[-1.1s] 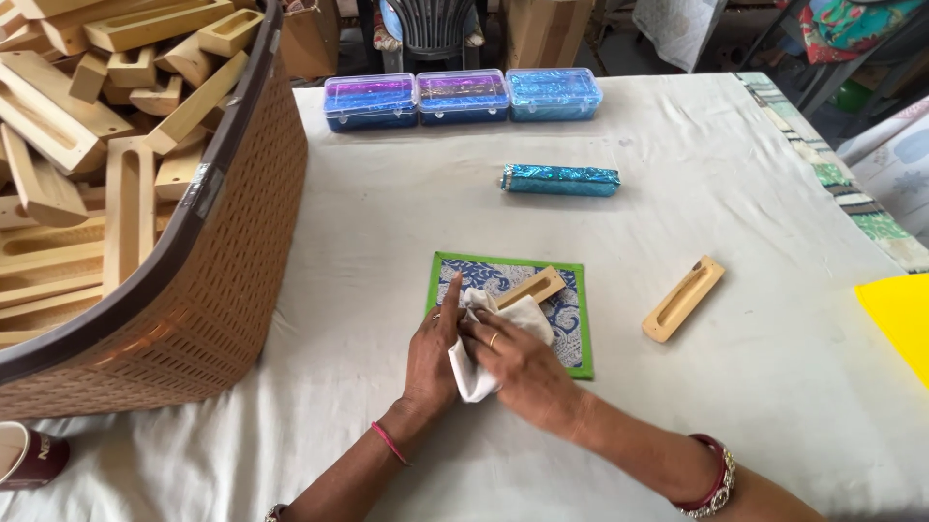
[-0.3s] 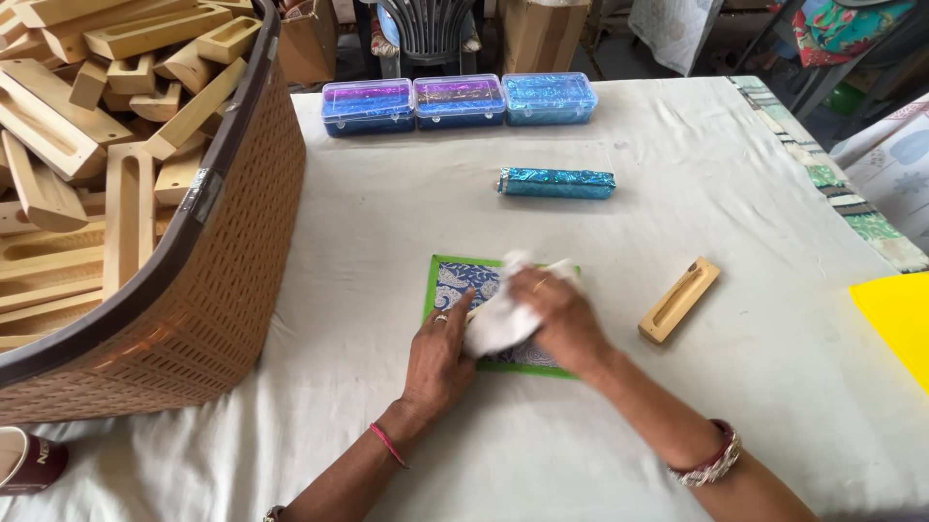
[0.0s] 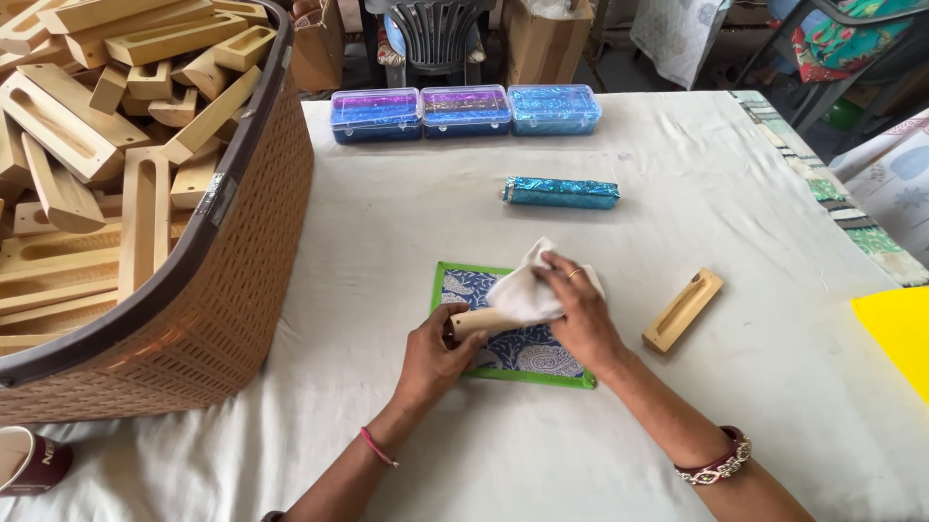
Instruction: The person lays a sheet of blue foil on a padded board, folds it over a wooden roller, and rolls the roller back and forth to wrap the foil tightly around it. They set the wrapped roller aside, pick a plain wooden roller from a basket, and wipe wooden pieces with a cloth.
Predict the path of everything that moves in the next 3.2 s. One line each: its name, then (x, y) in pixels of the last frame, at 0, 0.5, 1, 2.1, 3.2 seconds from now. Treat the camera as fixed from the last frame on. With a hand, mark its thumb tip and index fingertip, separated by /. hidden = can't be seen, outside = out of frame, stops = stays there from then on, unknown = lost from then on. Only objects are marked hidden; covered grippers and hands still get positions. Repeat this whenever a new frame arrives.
white cloth: (534, 290) (482, 325) (523, 290) (498, 308) (484, 366)
grooved wooden piece: (493, 319) hidden hidden hidden (447, 301)
left hand: (480, 331)/(468, 309) (478, 342)/(468, 315) (474, 349)/(469, 308) (466, 354)/(470, 335) (443, 305)/(439, 283)
right hand: (550, 308)/(539, 263) (498, 365)/(453, 331) (540, 328)/(513, 285) (502, 341)/(471, 306) (466, 399)/(480, 383)

